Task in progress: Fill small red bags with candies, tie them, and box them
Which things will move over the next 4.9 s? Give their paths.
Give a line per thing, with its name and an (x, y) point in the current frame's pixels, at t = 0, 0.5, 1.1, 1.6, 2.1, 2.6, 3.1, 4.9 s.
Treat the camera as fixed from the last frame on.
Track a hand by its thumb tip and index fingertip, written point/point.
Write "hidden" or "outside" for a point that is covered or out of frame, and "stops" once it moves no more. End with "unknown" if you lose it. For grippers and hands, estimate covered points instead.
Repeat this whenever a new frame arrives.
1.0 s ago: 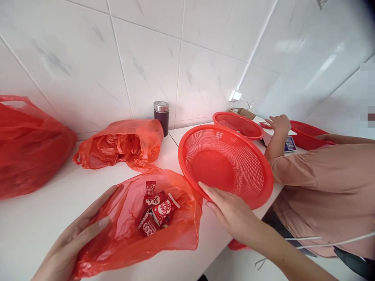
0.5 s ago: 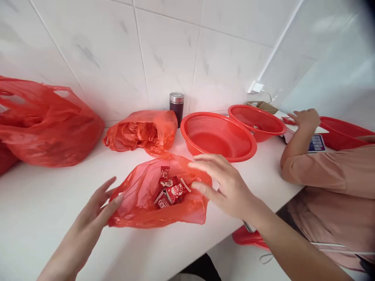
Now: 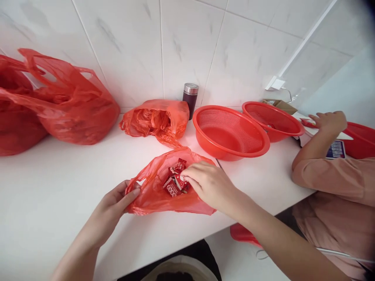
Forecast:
small red plastic bag: (169, 184) (169, 183) (181, 181) (132, 178) (147, 168) (144, 183) (135, 195) (127, 160)
bunch of red wrapped candies: (177, 180) (179, 177) (188, 173) (176, 172) (166, 172) (157, 171) hidden hidden
left hand: (139, 188)/(144, 185) (132, 180)/(134, 185) (138, 161)/(141, 158) unknown
right hand: (190, 175)/(184, 174) (208, 185)/(208, 179) (211, 167)/(207, 159) (239, 107)/(229, 113) (218, 126)/(207, 130) (162, 183)/(161, 174) unknown

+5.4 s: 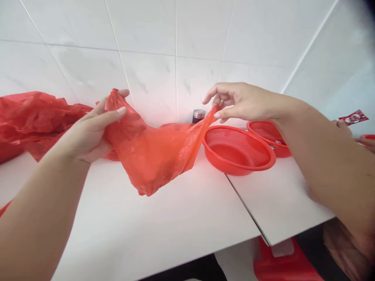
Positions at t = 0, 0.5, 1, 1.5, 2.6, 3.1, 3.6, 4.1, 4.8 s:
small red plastic bag: (157, 152) (156, 180) (143, 182) (160, 168) (165, 177) (168, 178) (170, 180) (161, 181) (166, 174)
left hand: (125, 107)/(124, 93) (168, 144)/(172, 143) (164, 134)/(165, 148) (156, 149)/(163, 149) (153, 155)/(159, 164) (154, 170)/(160, 167) (155, 172)/(158, 170) (140, 176)/(143, 182) (161, 164)/(161, 165)
right hand: (217, 116)/(209, 105) (159, 111)/(127, 109) (164, 147)/(159, 133) (171, 131)/(161, 129) (176, 157)/(175, 163) (178, 161)/(179, 166) (184, 160)/(183, 163) (191, 156)/(188, 160) (196, 152)/(195, 153)

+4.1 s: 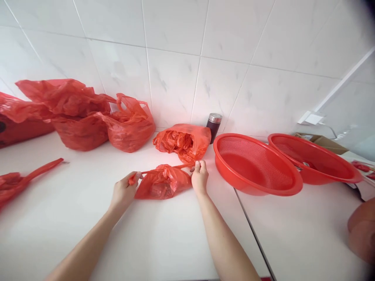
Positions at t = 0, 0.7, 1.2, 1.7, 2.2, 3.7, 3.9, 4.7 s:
small red plastic bag: (163, 183) (169, 177) (13, 212) (12, 221) (2, 224) outside outside hidden
red plastic colander: (313, 159) (313, 159) (313, 159) (313, 159) (313, 159) (313, 159) (313, 159) (310, 152)
left hand: (143, 173)/(145, 179) (166, 164)/(166, 165) (50, 177)/(48, 179) (3, 188)/outside (5, 190)/outside unknown
right hand: (199, 162)/(195, 166) (205, 158)/(204, 160) (194, 166)/(196, 164) (192, 167)/(194, 166) (191, 167)/(193, 166) (190, 166)/(189, 166) (184, 166)/(182, 163) (307, 164)/(321, 167)

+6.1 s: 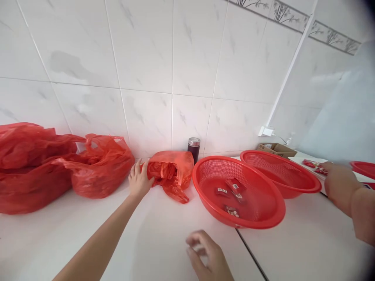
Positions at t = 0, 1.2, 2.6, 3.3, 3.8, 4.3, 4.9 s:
small red plastic bag: hidden (190, 234) (163, 263) (168, 250) (178, 255) (187, 260) (183, 255)
bunch of red wrapped candies: (229, 188) (229, 188) (229, 188) (229, 188) (229, 188) (225, 188) (178, 244)
left hand: (153, 175)/(149, 161) (158, 176)/(157, 158) (113, 248)/(114, 237) (119, 261)/(139, 239) unknown
right hand: (182, 243)/(178, 236) (206, 254)/(201, 237) (216, 280)/(186, 249) (208, 258)/(197, 213) (219, 186)/(218, 172) (221, 192)/(221, 188) (180, 245)/(179, 243)

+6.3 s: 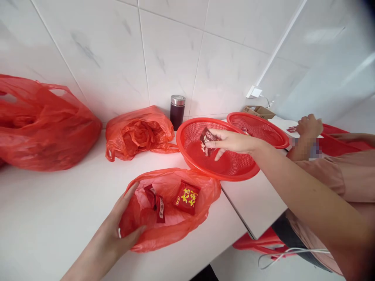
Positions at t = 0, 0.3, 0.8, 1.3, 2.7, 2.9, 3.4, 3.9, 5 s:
small red plastic bag: (169, 208) (167, 210) (166, 210) (164, 210) (164, 213) (158, 214) (165, 212) (153, 272) hidden
red candy packet with yellow lettering: (187, 197) (187, 197) (187, 197) (187, 197) (187, 197) (195, 203) (193, 207) hidden hidden
red and white wrapped candies: (207, 141) (172, 190) (174, 200) hidden (185, 204) (184, 210) (181, 202) hidden hidden
left hand: (143, 217)/(136, 183) (142, 219)/(135, 184) (142, 222)/(136, 184) (140, 221)/(135, 184) (122, 226)/(126, 231) (93, 217)/(96, 225) (104, 229)/(132, 202) unknown
right hand: (206, 147)/(203, 147) (172, 193)/(177, 193) (179, 185)/(185, 189) (175, 197)/(170, 201) (212, 207)/(209, 194) (216, 204)/(213, 202) (205, 208)/(205, 200) (244, 188)/(245, 181) unknown

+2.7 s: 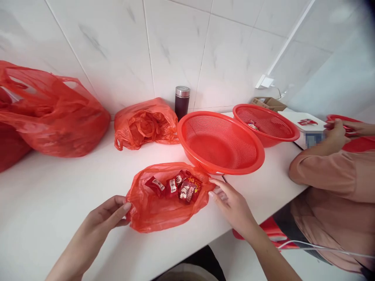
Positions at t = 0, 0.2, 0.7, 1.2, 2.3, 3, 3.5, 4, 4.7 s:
small red plastic bag: (168, 197) (161, 195) (167, 194) (154, 232) hidden (73, 252) (122, 183) (142, 193) (116, 216)
red candy packet with yellow lettering: (194, 183) (195, 187) (194, 192) hidden hidden hidden hidden hidden hidden
left hand: (130, 205)/(134, 210) (105, 192)/(107, 200) (114, 202)/(138, 183) unknown
right hand: (213, 194)/(210, 183) (215, 189)/(213, 188) (206, 194)/(206, 188) (241, 172)/(243, 166) unknown

